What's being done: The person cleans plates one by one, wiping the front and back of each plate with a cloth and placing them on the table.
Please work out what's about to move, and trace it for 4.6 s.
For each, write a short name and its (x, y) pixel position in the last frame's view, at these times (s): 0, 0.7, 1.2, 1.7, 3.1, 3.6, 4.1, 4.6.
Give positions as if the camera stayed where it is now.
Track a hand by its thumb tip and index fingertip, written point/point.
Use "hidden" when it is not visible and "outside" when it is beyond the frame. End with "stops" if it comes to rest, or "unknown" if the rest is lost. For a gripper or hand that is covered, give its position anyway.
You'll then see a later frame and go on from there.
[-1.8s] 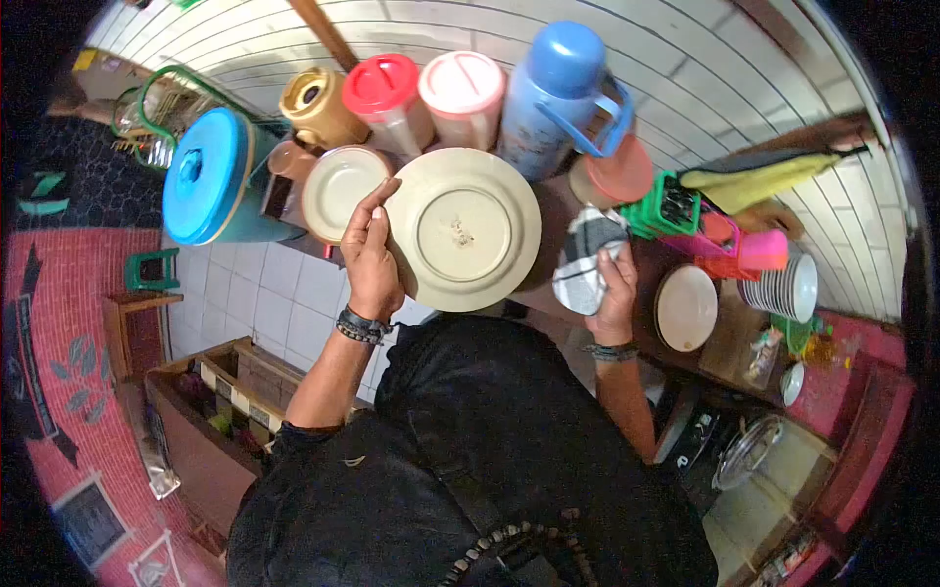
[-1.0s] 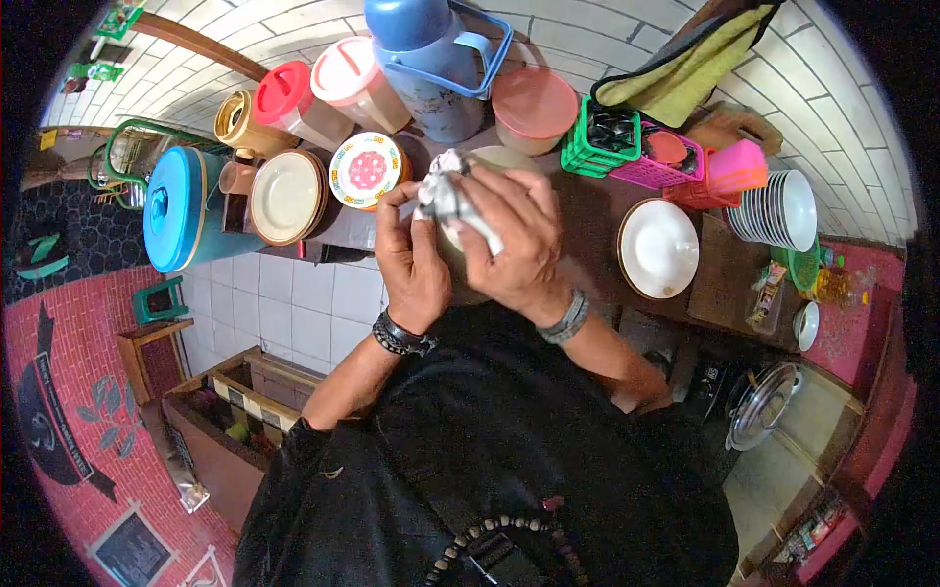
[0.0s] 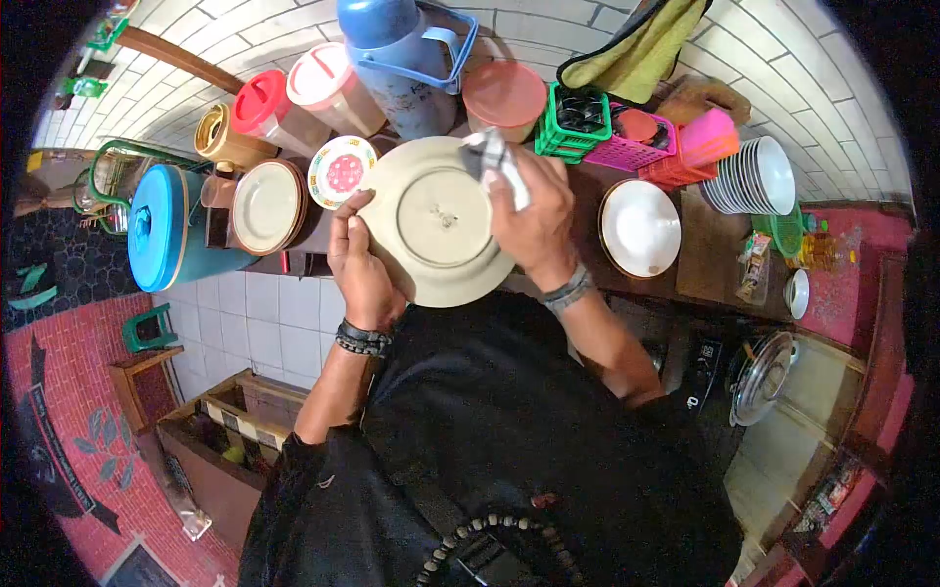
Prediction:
cream plate with brown rim: (441, 220) (352, 234) (379, 191) (355, 222) (329, 202) (281, 199) (280, 194) (256, 187)
white and grey checked cloth: (495, 161) (477, 174) (421, 186) (421, 186) (509, 158) hidden hidden hidden
left hand: (352, 214)/(364, 190) (262, 235)/(273, 213) (251, 197)/(286, 171) (284, 221)/(276, 188) (238, 215)/(246, 179) (203, 221)/(207, 182) (245, 215)/(198, 177) (215, 208)/(193, 176)
right hand: (493, 178)/(495, 156) (473, 174)/(485, 157) (413, 249)/(407, 242) (382, 308)/(384, 253) (472, 164)/(494, 130) (390, 166)/(367, 145) (337, 176)/(351, 135) (159, 459)/(149, 433)

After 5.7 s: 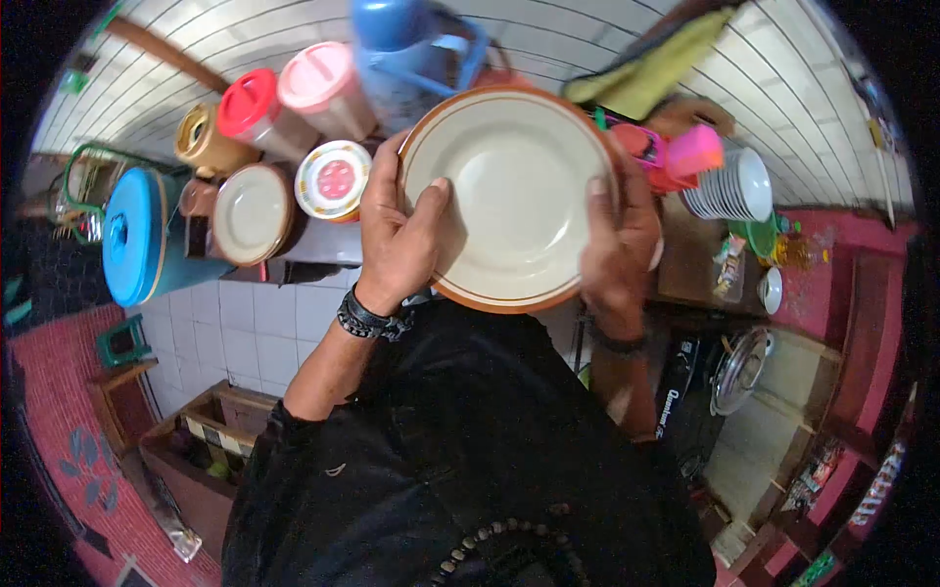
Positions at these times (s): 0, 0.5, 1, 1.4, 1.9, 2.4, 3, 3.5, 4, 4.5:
cream plate with brown rim: (511, 200) (607, 236) (604, 237) (603, 236) (624, 232) stops
white and grey checked cloth: hidden (457, 194) (457, 194) (457, 194) (457, 194) (457, 194) (450, 180) (450, 181) (447, 179) (516, 220)
cream plate with brown rim: (251, 214) (251, 214) (251, 214) (251, 214) (251, 214) (251, 214) (255, 210) (255, 239) (233, 256) (423, 245)
left hand: (443, 180)/(425, 129) (590, 220)/(583, 191) (589, 239)/(589, 194) (589, 239)/(588, 193) (571, 233)/(563, 228) (335, 244)/(332, 231) (232, 227)/(210, 224) (214, 226)/(205, 227) (195, 279)/(196, 274) (363, 233)/(363, 234)
right hand: (598, 177)/(608, 140) (662, 237)/(675, 220) (652, 239)/(664, 222) (653, 240)/(667, 224) (664, 226)/(681, 211) (479, 182)/(501, 159) (449, 195)/(455, 167) (449, 200)/(455, 168) (453, 202)/(438, 166) (514, 201)/(524, 179)

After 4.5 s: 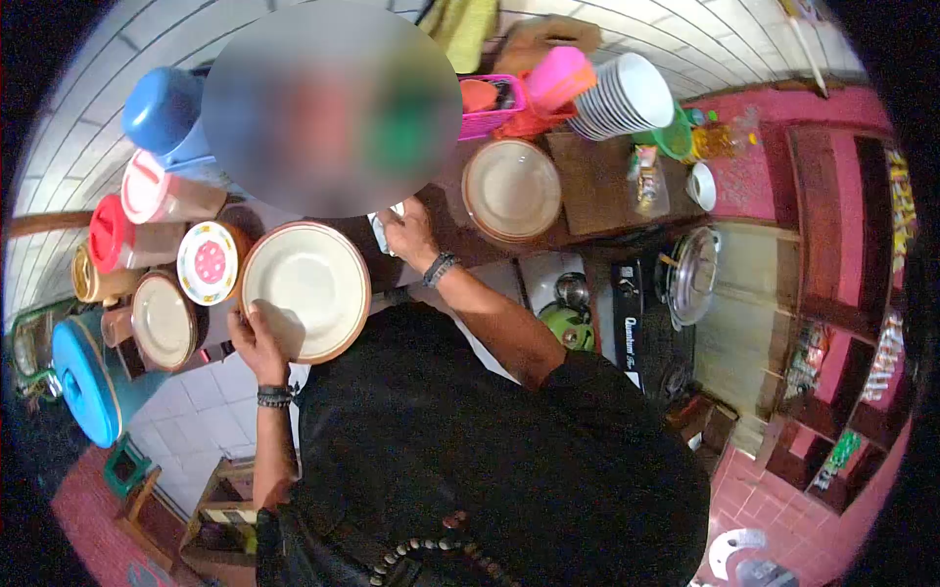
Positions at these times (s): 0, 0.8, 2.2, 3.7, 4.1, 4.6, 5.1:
white and grey checked cloth: (386, 226) (311, 238) (295, 257) (319, 282) (295, 243) (285, 250) (298, 263)
cream plate with brown rim: (305, 292) (324, 266) (296, 260) (307, 252) (313, 253) (319, 245) (312, 248)
left hand: (248, 307)/(251, 304) (281, 264)/(280, 260) (324, 319)/(261, 266) (331, 307)/(258, 246) (332, 304)/(256, 249) (333, 309)/(261, 248) (327, 300)/(259, 247)
right hand: (376, 208)/(381, 180) (330, 251)/(304, 231) (314, 270)/(285, 249) (324, 285)/(297, 269) (313, 245)/(290, 225) (291, 265)/(271, 239) (311, 272)/(309, 257)

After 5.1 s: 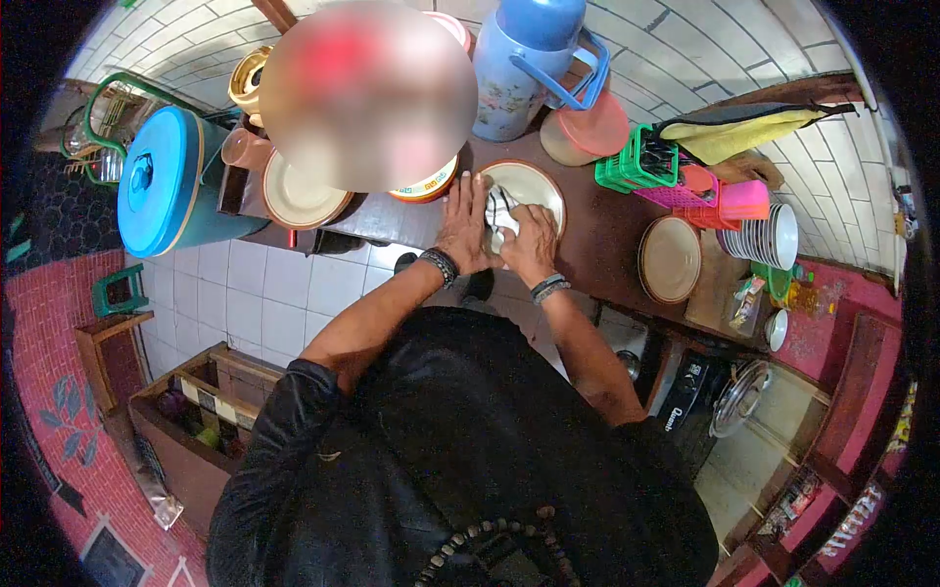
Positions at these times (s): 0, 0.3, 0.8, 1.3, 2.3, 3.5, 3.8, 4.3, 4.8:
white and grey checked cloth: (501, 214) (510, 227) (507, 227) (504, 217) (499, 224) (512, 183) (533, 186) (572, 225) (582, 251)
left hand: (504, 260)/(476, 177) (485, 233)/(496, 213) (498, 220)/(499, 195) (492, 237)/(487, 179) (512, 266)/(482, 176) (511, 269)/(490, 176) (513, 270)/(491, 174) (514, 270)/(516, 195) (504, 254)/(540, 233)
right hand: (508, 228)/(514, 215) (519, 241)/(522, 225) (504, 230)/(501, 197) (502, 227)/(496, 192) (499, 225)/(489, 188) (522, 202)/(516, 173) (542, 209)/(533, 179) (565, 244)/(572, 214) (575, 259)/(594, 240)

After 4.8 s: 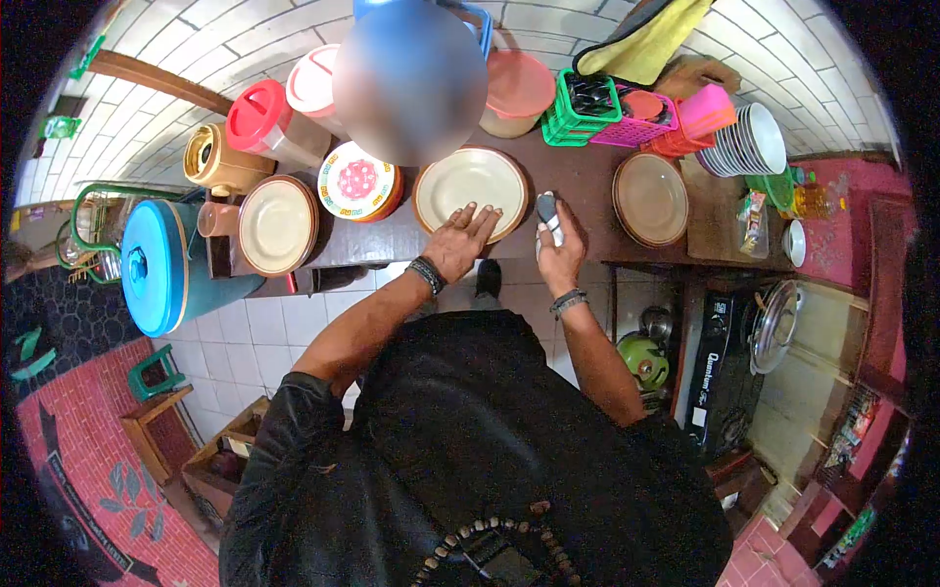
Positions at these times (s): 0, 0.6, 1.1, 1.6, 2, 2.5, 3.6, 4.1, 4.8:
white and grey checked cloth: (548, 217) (518, 223) (454, 304) (343, 451) (326, 489) (329, 492) (383, 485) (358, 523) (425, 491)
cream plate with brown rim: (470, 197) (456, 227) (395, 354) (329, 462) (320, 488) (323, 505) (336, 504) (358, 491) (381, 510)
left hand: (472, 243)/(499, 212) (425, 221)/(394, 183) (388, 360)/(385, 339) (343, 476)/(323, 458) (338, 503)/(313, 486) (339, 517)/(316, 505) (300, 494)/(292, 479) (347, 495)/(329, 478) (339, 506)/(335, 489)
right hand: (543, 227)/(557, 202) (520, 208)/(515, 201) (450, 297)/(441, 284) (341, 460)/(339, 433) (331, 499)/(320, 478) (331, 503)/(325, 481) (382, 491)/(376, 473) (372, 526)/(350, 523) (424, 495)/(418, 478)

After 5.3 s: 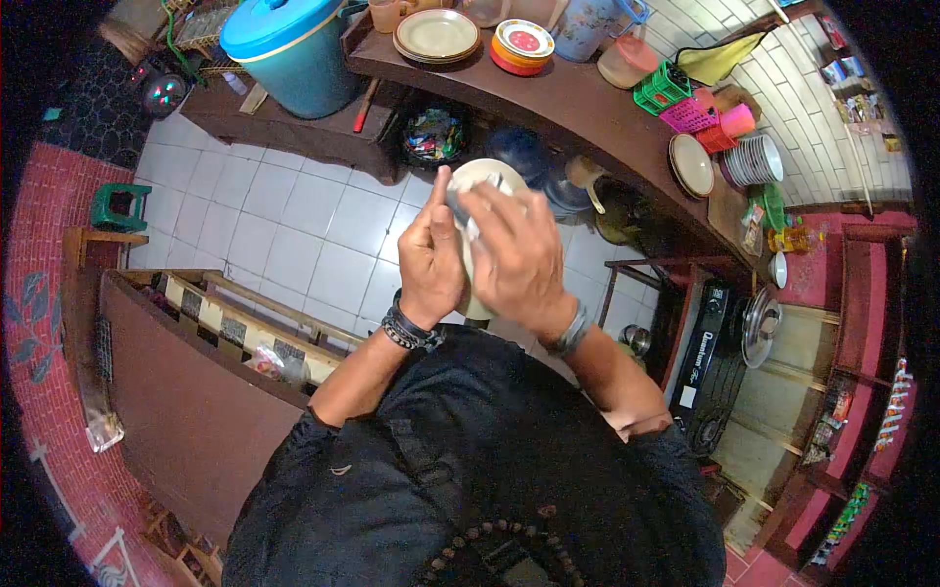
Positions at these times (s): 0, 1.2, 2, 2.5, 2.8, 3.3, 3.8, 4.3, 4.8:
white and grey checked cloth: (473, 203) (451, 248) (479, 178) (517, 238) (548, 217) (538, 205) (535, 208) (469, 261) (550, 286)
cream plate with brown rim: (486, 227) (468, 223) (448, 240) (459, 214) (502, 274) (497, 261) (494, 248) (469, 218) (489, 275)
left hand: (442, 206)/(442, 171) (402, 197)/(403, 169) (426, 236)/(438, 216) (412, 231)/(415, 198) (475, 224)/(487, 193) (497, 243)/(508, 217) (476, 260)/(491, 231) (438, 225)/(440, 191) (443, 255)/(447, 224)
right hand: (485, 239)/(467, 198) (482, 266)/(457, 230) (476, 196)/(482, 158) (528, 200)/(518, 190) (548, 205)/(543, 184) (533, 228)/(548, 185) (537, 202)/(542, 182) (464, 281)/(475, 241) (545, 297)/(561, 264)

